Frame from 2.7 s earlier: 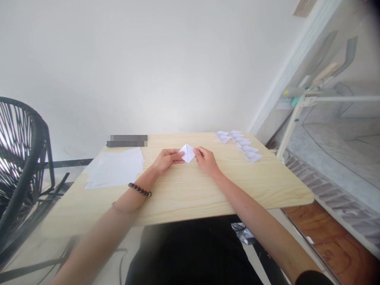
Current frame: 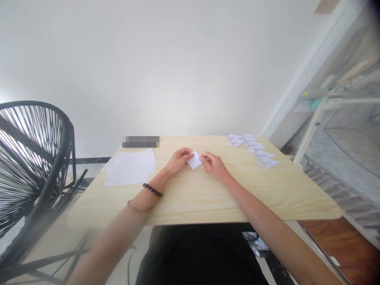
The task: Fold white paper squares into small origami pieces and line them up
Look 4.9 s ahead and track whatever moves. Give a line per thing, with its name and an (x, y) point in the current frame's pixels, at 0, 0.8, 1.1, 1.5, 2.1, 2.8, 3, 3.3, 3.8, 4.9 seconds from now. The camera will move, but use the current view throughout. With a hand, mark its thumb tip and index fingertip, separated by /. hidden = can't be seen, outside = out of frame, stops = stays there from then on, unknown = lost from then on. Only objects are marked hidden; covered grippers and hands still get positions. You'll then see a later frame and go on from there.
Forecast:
white folded origami paper: (194, 161) (195, 156) (195, 157) (195, 158) (196, 160) (195, 157) (194, 155) (193, 149) stops
left hand: (195, 155)/(195, 155) (198, 159)/(199, 157) (197, 157)/(199, 160) (197, 158)/(199, 160) (197, 160)/(199, 162) (197, 157)/(199, 159) (196, 154)/(197, 156) (195, 149)/(193, 151) stops
right hand: (202, 158)/(201, 162) (204, 156)/(202, 159) (204, 156)/(202, 159) (203, 156)/(202, 160) (202, 157)/(202, 162) (203, 156)/(206, 164) (202, 155)/(204, 163) (200, 148)/(203, 156) (199, 149)/(200, 156) (199, 152)/(198, 157)

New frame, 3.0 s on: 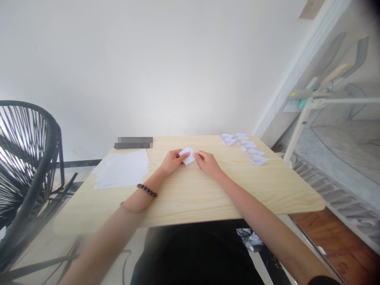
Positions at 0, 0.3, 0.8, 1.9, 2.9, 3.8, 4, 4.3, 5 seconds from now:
left hand: (190, 154)/(191, 156) (188, 149)/(187, 151) (187, 148)/(186, 150) (188, 153)/(187, 150) (185, 151)/(185, 148) (185, 157)/(187, 154) (185, 157)/(187, 156) (184, 156)/(184, 156) (184, 155)/(183, 155)
right hand: (195, 155)/(198, 163) (194, 148)/(197, 155) (193, 149)/(194, 156) (192, 152)/(192, 157) (193, 151)/(194, 150) (194, 155)/(191, 154) (192, 156)/(191, 155) (193, 155)/(192, 156) (193, 153)/(194, 156)

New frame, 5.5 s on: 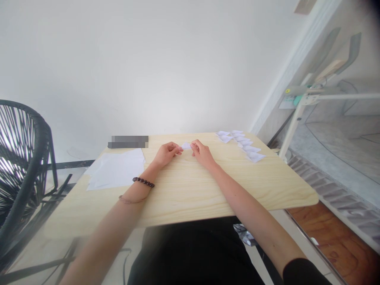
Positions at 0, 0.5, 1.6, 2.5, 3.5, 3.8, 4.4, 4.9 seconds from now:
white folded origami paper: (186, 146) (187, 145) (185, 148) (182, 149) (183, 150) (183, 150) (181, 152) (181, 153)
left hand: (182, 148)/(181, 150) (183, 147)/(182, 149) (184, 151)/(183, 150) (184, 153)/(184, 152) stops
right hand: (193, 146)/(191, 148) (193, 145)/(192, 148) (189, 149)/(189, 146) (187, 150)/(189, 156) (189, 149)/(191, 157) (189, 148)/(190, 156) (187, 151)/(188, 158) (186, 153)/(188, 161)

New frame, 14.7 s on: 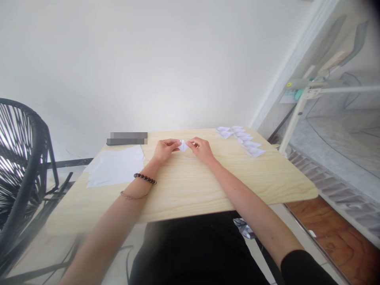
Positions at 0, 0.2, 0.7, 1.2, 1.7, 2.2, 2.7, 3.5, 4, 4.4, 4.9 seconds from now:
left hand: (181, 143)/(182, 142) (181, 143)/(181, 144) (184, 146)/(184, 147) (187, 151)/(185, 148) (184, 150)/(183, 147) stops

